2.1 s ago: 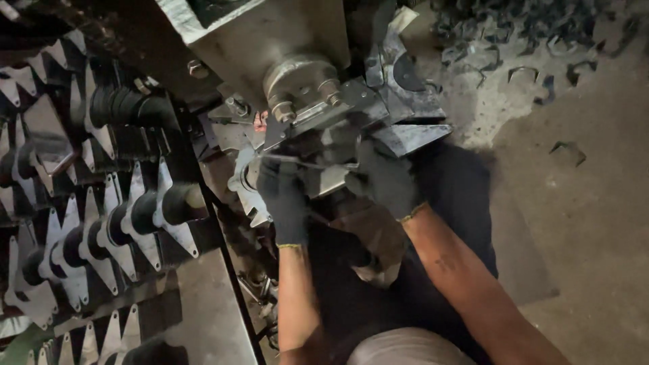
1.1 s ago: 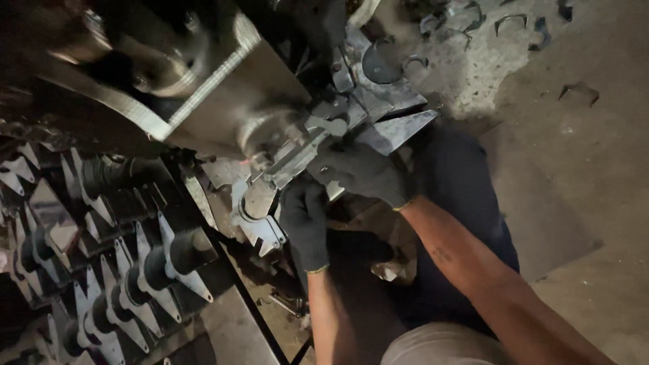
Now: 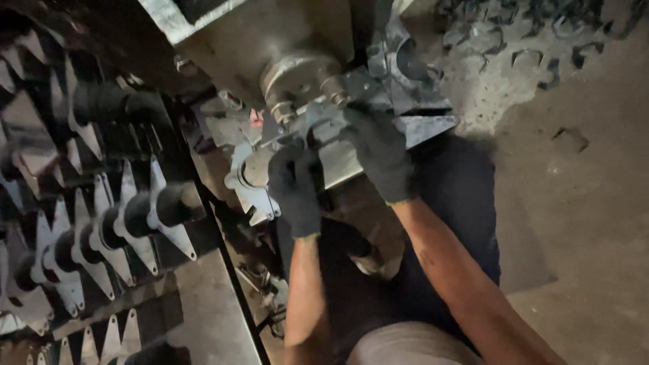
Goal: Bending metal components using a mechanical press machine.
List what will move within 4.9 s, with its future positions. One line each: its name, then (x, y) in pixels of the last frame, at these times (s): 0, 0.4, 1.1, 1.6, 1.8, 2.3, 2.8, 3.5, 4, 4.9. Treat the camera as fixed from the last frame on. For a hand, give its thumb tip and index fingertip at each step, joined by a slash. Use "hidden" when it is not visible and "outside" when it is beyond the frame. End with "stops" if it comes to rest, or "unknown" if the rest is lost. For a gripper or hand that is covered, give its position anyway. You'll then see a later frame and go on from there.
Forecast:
winged metal plate with curved notch: (236, 181) (236, 181) (225, 186) (234, 176) (259, 190) (282, 163) (285, 164) (301, 155) (323, 127) (330, 119)
left hand: (305, 157)/(296, 148) (309, 153)/(303, 147) (243, 181)/(195, 170) (236, 173)/(229, 185) (259, 184)/(262, 185) (286, 178)/(291, 180) (294, 185)/(290, 178) (306, 163)/(282, 141) (299, 175)/(294, 157) (315, 176)/(304, 156)
right hand: (344, 132)/(348, 110) (351, 128)/(352, 110) (341, 127)/(346, 108) (433, 83)/(412, 95) (341, 156)/(343, 146) (310, 166)/(315, 179) (314, 164)/(316, 176) (343, 140)/(332, 135) (311, 164)/(305, 156) (311, 152)/(320, 107)

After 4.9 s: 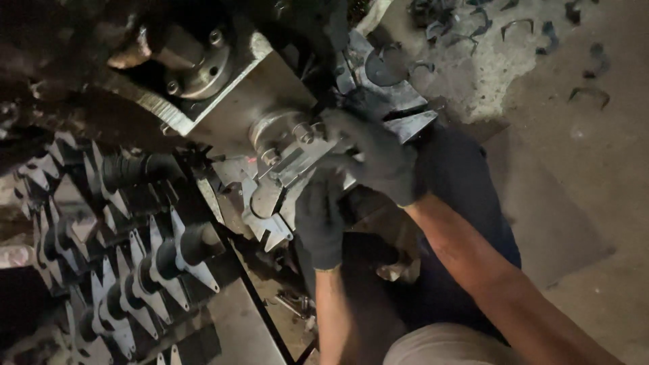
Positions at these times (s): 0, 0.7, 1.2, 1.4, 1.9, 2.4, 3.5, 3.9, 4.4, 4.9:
winged metal plate with curved notch: (333, 137) (316, 147) (320, 140) (322, 142) (329, 148) hidden hidden hidden hidden hidden
winged metal plate with curved notch: (251, 218) (251, 218) (251, 218) (251, 218) (256, 220) (257, 214) (293, 182) (300, 184) (302, 191) (333, 143)
left hand: (330, 191)/(317, 175) (316, 180)/(299, 173) (310, 179)/(306, 177) (312, 178)/(306, 177) (267, 205)/(246, 200) (258, 212)/(256, 224) (305, 199)/(311, 196) (312, 207)/(292, 200) (290, 189)/(291, 181) (312, 197)/(310, 184)
right hand: (321, 170)/(322, 128) (338, 159)/(342, 136) (345, 150)/(342, 136) (346, 151)/(342, 138) (346, 146)/(346, 128) (428, 88)/(388, 106) (323, 182)/(324, 182) (330, 155)/(317, 173) (342, 177)/(333, 162) (322, 189)/(316, 181)

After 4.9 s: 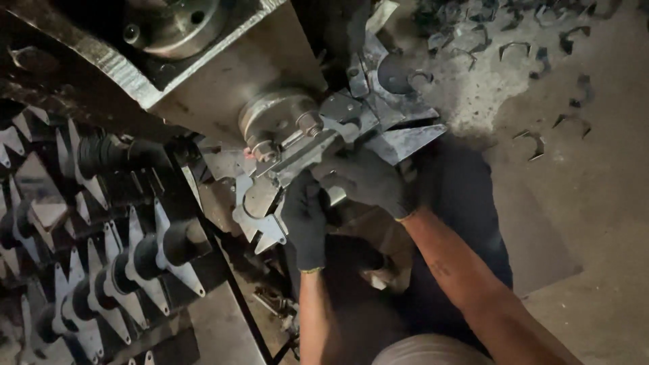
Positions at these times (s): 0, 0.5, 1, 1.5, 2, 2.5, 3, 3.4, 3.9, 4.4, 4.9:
winged metal plate with curved notch: (340, 130) (340, 126) (336, 133) (317, 138) (324, 129) (326, 139) (348, 162) hidden hidden hidden hidden
winged metal plate with curved notch: (243, 216) (243, 216) (243, 216) (243, 216) (243, 216) (243, 216) (248, 206) (278, 200) (302, 179) (297, 176) (307, 172)
left hand: (312, 186)/(310, 172) (316, 185)/(312, 177) (338, 152)/(340, 131) (314, 171)/(297, 160) (311, 168)/(303, 166) (308, 167)/(297, 161) (248, 203)/(248, 213) (275, 203)/(277, 212) (305, 188)/(319, 202) (310, 195)/(312, 192) (325, 192)/(291, 183)
right hand: (325, 178)/(319, 169) (330, 173)/(318, 167) (357, 137)/(361, 114) (348, 153)/(347, 131) (354, 141)/(346, 126) (348, 142)/(346, 125) (361, 139)/(352, 121) (370, 149)/(358, 153) (331, 184)/(334, 193) (325, 178)/(328, 180) (365, 157)/(345, 177)

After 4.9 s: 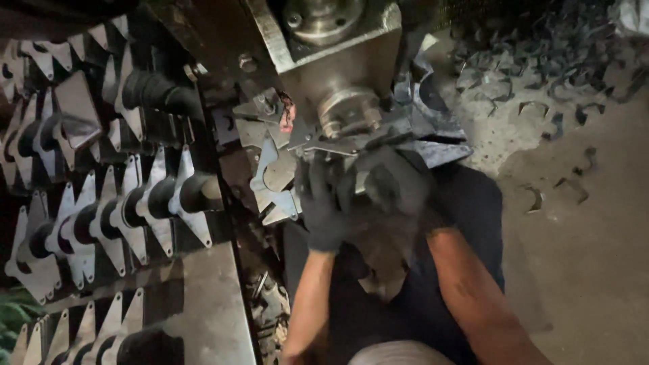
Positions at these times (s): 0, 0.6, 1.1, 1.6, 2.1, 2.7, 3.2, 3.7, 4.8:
winged metal plate with curved notch: (331, 151) (338, 146) (360, 121) (360, 124) (361, 100) (344, 123) (349, 124) (351, 130) hidden
winged metal plate with curved notch: (259, 186) (259, 186) (259, 186) (259, 186) (259, 186) (259, 186) (259, 186) (259, 186) (255, 171)
left hand: (341, 176)/(313, 158) (324, 175)/(330, 163) (327, 173)/(328, 160) (338, 177)/(332, 166) (351, 136)/(342, 108) (326, 157)/(311, 147) (329, 154)/(317, 156) (328, 155)/(321, 157) (260, 172)/(254, 183)
right hand: (386, 151)/(363, 166) (348, 176)/(341, 176) (338, 168)/(334, 160) (340, 149)/(354, 111) (358, 139)/(371, 113) (367, 145)/(367, 125) (368, 141)/(369, 128) (363, 138)/(372, 123) (343, 175)/(337, 172)

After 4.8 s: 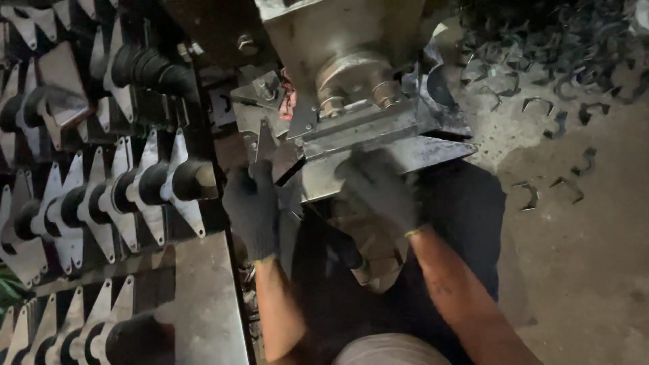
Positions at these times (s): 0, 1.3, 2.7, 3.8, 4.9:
winged metal plate with curved notch: (262, 162) (315, 146) (369, 115) (373, 120) (356, 138)
left hand: (266, 164)/(259, 174) (307, 171)/(310, 171) (329, 162)/(332, 152) (360, 139)/(349, 122) (334, 160)/(334, 155)
right hand: (352, 172)/(345, 168) (345, 157)/(339, 162) (351, 165)/(347, 158) (370, 153)/(384, 129) (385, 150)/(378, 140)

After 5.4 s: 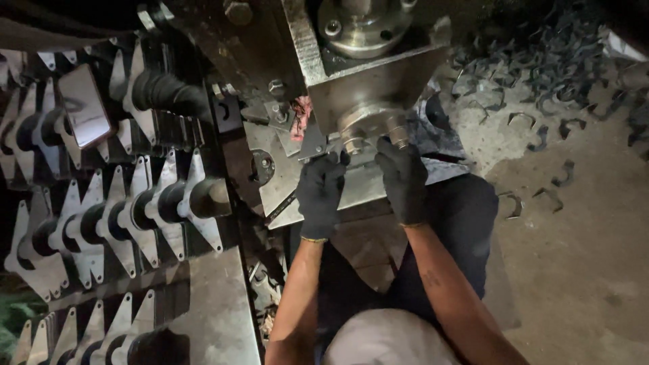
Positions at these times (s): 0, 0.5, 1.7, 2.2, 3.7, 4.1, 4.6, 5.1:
stack of winged metal plates: (187, 206) (187, 206) (187, 206) (187, 206) (238, 215) (268, 198) (273, 190) (273, 178)
left hand: (338, 166)/(334, 163) (329, 172)/(323, 163) (295, 307)/(293, 286) (279, 313)/(267, 292) (275, 304)/(268, 292) (286, 307)/(278, 288) (275, 198)/(242, 184) (273, 176)/(249, 163)
right hand: (379, 157)/(378, 147) (373, 156)/(384, 142) (326, 229)/(326, 220) (248, 263)/(243, 216) (280, 233)/(275, 230) (296, 222)/(297, 222) (308, 220)/(299, 209) (325, 216)/(315, 215)

